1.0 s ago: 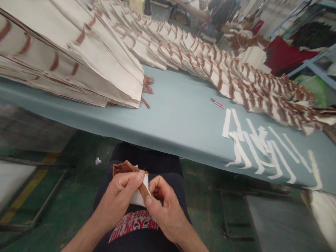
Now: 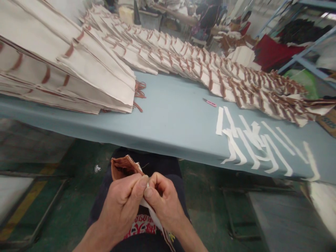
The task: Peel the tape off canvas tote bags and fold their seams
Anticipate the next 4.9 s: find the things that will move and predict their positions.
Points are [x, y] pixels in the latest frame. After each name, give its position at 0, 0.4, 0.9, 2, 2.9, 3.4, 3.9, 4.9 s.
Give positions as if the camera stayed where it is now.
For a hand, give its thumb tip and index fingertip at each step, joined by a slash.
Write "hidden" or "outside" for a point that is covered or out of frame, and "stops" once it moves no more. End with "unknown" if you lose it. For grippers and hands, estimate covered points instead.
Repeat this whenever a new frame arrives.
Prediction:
cream canvas tote bag with brown trim: [138, 183] [142, 195] [149, 202] [155, 203] [165, 211] [158, 177] [155, 204] [141, 206]
left hand: [141, 177]/[138, 202] [149, 199]/[139, 212] [152, 208]/[143, 221] [153, 198]/[139, 215] [168, 197]/[150, 213] unknown
right hand: [140, 190]/[152, 196] [148, 196]/[155, 201] [153, 198]/[159, 202] [159, 186]/[158, 196] [165, 187]/[165, 194] [172, 173]/[164, 174] [151, 202]/[147, 168] [133, 177]/[152, 176]

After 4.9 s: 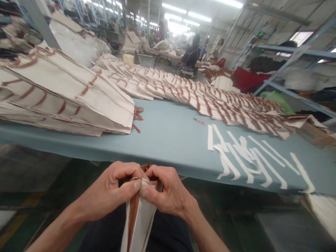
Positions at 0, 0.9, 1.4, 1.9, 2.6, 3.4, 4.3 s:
cream canvas tote bag with brown trim: [139, 217] [135, 223] [137, 224] [135, 222] [133, 227] [132, 228] [142, 213]
left hand: [140, 181]/[137, 196] [131, 185]/[126, 197] [139, 181]/[131, 194] [141, 180]/[131, 192] [141, 183]/[131, 192] [142, 183]/[130, 196] [145, 176]/[137, 184]
right hand: [133, 189]/[149, 190] [129, 195]/[145, 201] [136, 193]/[147, 198] [137, 192]/[149, 195] [139, 194]/[149, 199] [139, 195]/[151, 203] [141, 173]/[155, 181]

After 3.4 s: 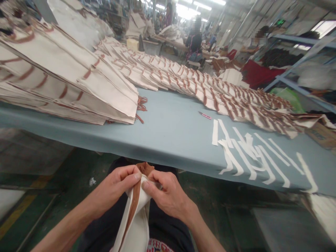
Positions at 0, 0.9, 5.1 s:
cream canvas tote bag with brown trim: [135, 216] [144, 205] [203, 165]
left hand: [146, 173]/[133, 185] [150, 165]/[141, 174] unknown
right hand: [142, 184]/[154, 192] [145, 163]/[159, 171] [225, 147]/[228, 145]

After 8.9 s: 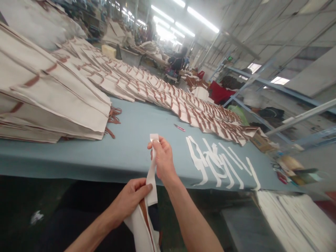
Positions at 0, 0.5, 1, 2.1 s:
cream canvas tote bag with brown trim: [143, 224] [152, 209] [161, 207] hidden
white tape strip: [152, 170] [147, 160] [152, 160] [149, 161]
left hand: [159, 187]/[155, 196] [154, 172]/[150, 182] [156, 170]/[149, 179] unknown
right hand: [152, 140]/[151, 143] [155, 139]/[157, 135] [158, 183]/[155, 175] [152, 172]/[149, 176]

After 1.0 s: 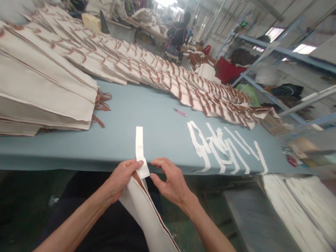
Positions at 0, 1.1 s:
right hand: [153, 174]/[149, 166] [146, 164]/[143, 167]

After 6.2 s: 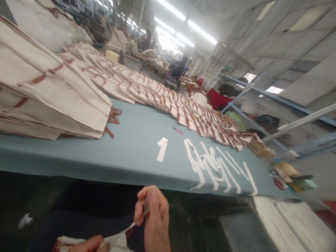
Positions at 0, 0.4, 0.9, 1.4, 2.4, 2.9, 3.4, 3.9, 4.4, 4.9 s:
cream canvas tote bag with brown trim: [113, 244] [113, 244] [113, 244] [113, 244] outside outside outside [75, 248] [72, 246] [74, 242]
white tape strip: [131, 225] [121, 231] [125, 198] [123, 211] [99, 241] [97, 242] outside [98, 238] [96, 230] [95, 227]
right hand: [155, 187]/[136, 199] [138, 190]/[123, 194] [125, 186]/[109, 194] [132, 177]/[118, 173] [98, 233]/outside [94, 239]/outside [109, 245]/outside [99, 232]/[104, 244] [98, 223]/[103, 236] [97, 220]/[103, 231]

